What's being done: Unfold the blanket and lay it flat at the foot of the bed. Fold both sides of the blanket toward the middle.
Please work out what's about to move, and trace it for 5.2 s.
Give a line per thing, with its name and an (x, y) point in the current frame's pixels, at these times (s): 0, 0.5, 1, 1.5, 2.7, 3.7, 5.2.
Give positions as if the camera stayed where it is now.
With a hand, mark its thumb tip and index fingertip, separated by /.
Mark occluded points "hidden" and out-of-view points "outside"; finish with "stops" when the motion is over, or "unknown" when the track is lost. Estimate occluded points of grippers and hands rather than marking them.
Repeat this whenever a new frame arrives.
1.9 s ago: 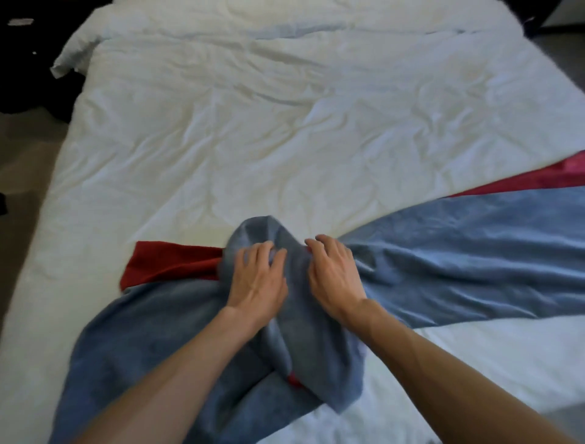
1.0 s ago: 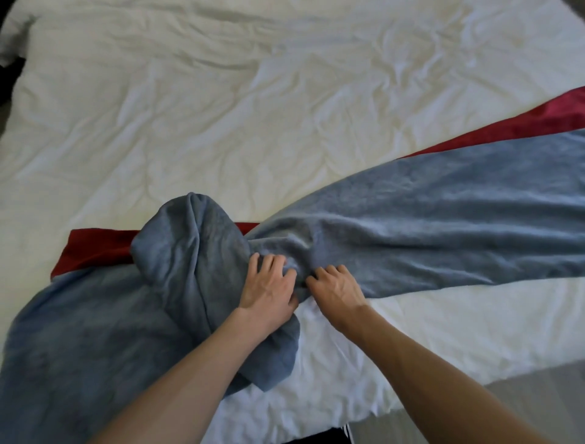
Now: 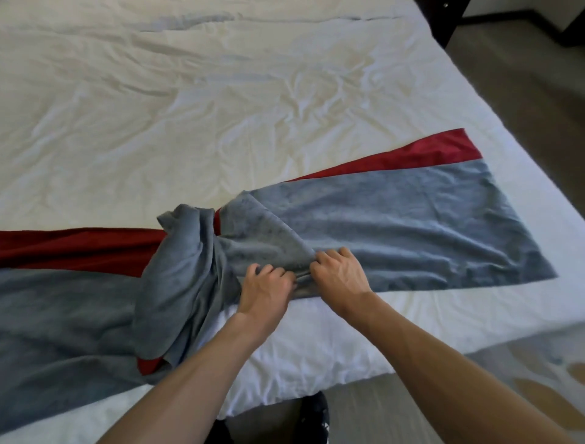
blue-gray blanket with red border: (206, 270) (227, 273) (282, 269) (295, 260) (290, 259) (209, 271) (217, 257)
left hand: (286, 296)/(284, 297) (299, 288)/(296, 289) (352, 291)/(353, 290) (329, 281)/(328, 283) (204, 274)/(215, 244) (101, 252)/(106, 251) (170, 234)/(171, 230)
right hand: (320, 285)/(317, 280) (345, 305)/(337, 301) (393, 278)/(385, 275) (369, 283)/(370, 276) (244, 287)/(242, 280) (205, 195)/(206, 196) (213, 194)/(217, 193)

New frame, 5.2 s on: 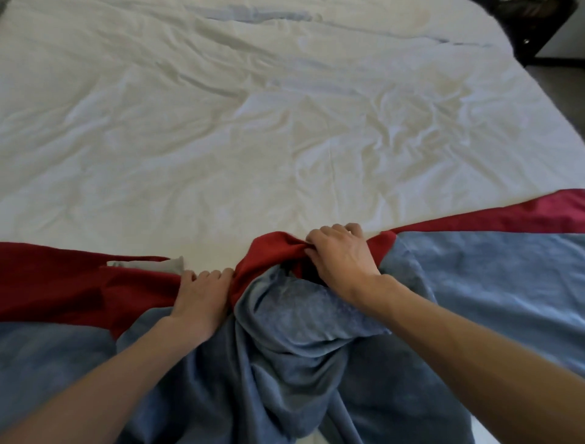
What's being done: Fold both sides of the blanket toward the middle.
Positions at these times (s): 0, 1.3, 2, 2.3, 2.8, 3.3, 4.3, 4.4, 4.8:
blue-gray blanket with red border: (302, 334) (283, 316) (278, 299) (275, 304) (265, 298) (261, 290) (255, 282) stops
left hand: (235, 286)/(234, 279) (221, 245)/(218, 253) (234, 229)/(229, 224) (242, 276)/(233, 269) (160, 279)/(157, 271) (166, 268)/(173, 251) (69, 338)/(67, 315) (39, 348)/(41, 326) outside
right hand: (308, 245)/(309, 242) (295, 228)/(298, 234) (315, 198)/(315, 196) (282, 267)/(300, 265) (184, 274)/(170, 273) (180, 267)/(183, 272) (116, 334)/(109, 294) (81, 329)/(72, 299) outside

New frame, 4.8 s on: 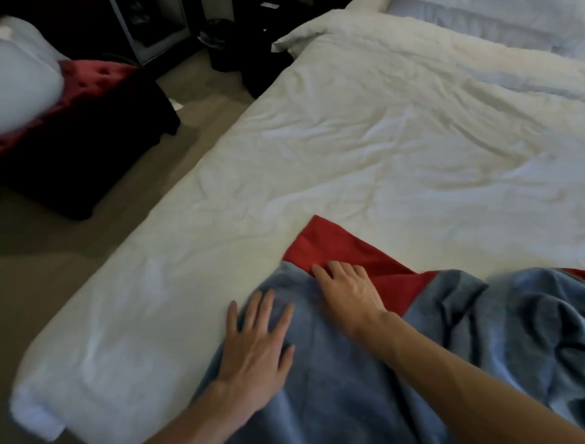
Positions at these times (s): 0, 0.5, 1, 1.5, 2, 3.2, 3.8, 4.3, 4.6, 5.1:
blue-gray blanket with red border: (512, 348) (472, 339) (285, 315) (196, 272) (186, 275) (406, 336) (456, 363) (474, 404) outside outside
left hand: (289, 355)/(284, 317) (250, 326)/(270, 315) (146, 272)/(162, 251) (87, 226)/(104, 204) (101, 229)/(112, 211) (361, 283)/(361, 259) (431, 353)/(421, 316) (411, 432)/(402, 427) outside outside
right hand: (323, 290)/(315, 266) (304, 272)/(302, 275) (201, 214)/(194, 212) (127, 186)/(121, 177) (120, 203)/(131, 189) (405, 270)/(413, 266) (468, 328)/(459, 304) (497, 404)/(513, 407) outside outside

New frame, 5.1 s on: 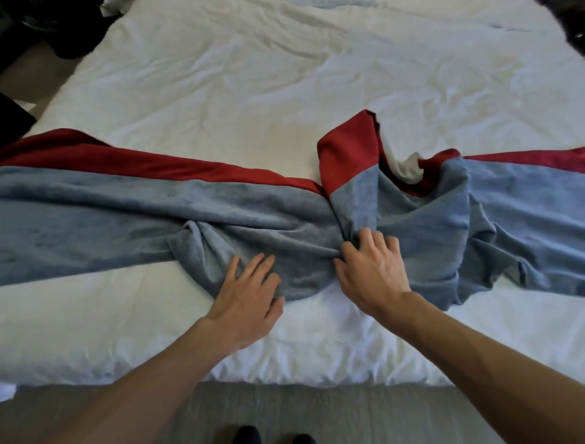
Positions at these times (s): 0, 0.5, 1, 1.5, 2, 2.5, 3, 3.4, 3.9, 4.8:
blue-gray blanket with red border: (324, 238) (360, 242) (360, 242) (360, 242) (82, 192) (78, 194) (83, 180) (84, 186) (71, 203) (71, 203)
left hand: (279, 296)/(271, 288) (185, 242)/(183, 223) (33, 195)/(41, 178) (5, 164)/(11, 147) outside/(2, 134) (22, 137)/(22, 139) (30, 120)/(31, 118) (37, 125)/(39, 118) (8, 145)/(18, 136) outside
right hand: (345, 261)/(357, 264) (237, 227)/(249, 221) (95, 176)/(111, 170) (80, 144)/(95, 141) (85, 133)/(94, 137) (91, 121)/(96, 129) (96, 111)/(104, 114) (100, 118)/(107, 119) (59, 142)/(84, 147) (67, 285)/(51, 261)

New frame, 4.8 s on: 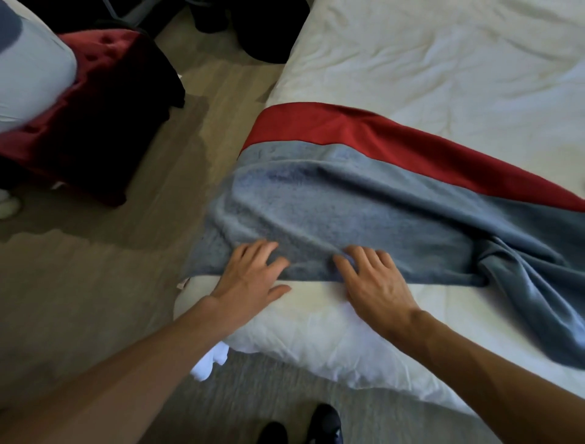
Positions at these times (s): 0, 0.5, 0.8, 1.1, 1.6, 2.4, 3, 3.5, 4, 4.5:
blue-gray blanket with red border: (439, 220) (443, 242) (439, 246) (561, 281) (561, 281) (561, 281) (565, 283) (582, 258) (583, 274) outside
left hand: (281, 293)/(276, 272) (218, 303)/(234, 289) (242, 314)/(240, 284) (289, 315)/(298, 268) (398, 264)/(386, 238) (517, 189)/(515, 166) (508, 192)/(499, 182) (520, 160)/(519, 145) (515, 195)/(510, 167) (530, 214)/(511, 193)
right hand: (361, 290)/(347, 262) (318, 334)/(309, 323) (292, 317)/(299, 312) (317, 322)/(324, 274) (456, 262)/(459, 247) (565, 191)/(557, 188) (543, 210)/(539, 205) (577, 162)/(568, 157) (528, 196)/(528, 174) (561, 226)/(546, 201)

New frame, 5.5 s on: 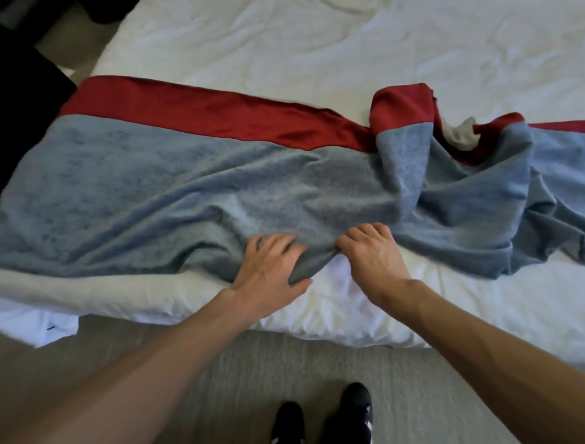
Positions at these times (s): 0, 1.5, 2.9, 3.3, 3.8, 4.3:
blue-gray blanket with red border: (379, 188) (465, 180) (556, 187) outside outside outside
left hand: (308, 283)/(298, 256) (471, 235)/(461, 219) outside outside outside outside
right hand: (357, 262)/(345, 257) (514, 234)/(511, 235) outside outside outside outside

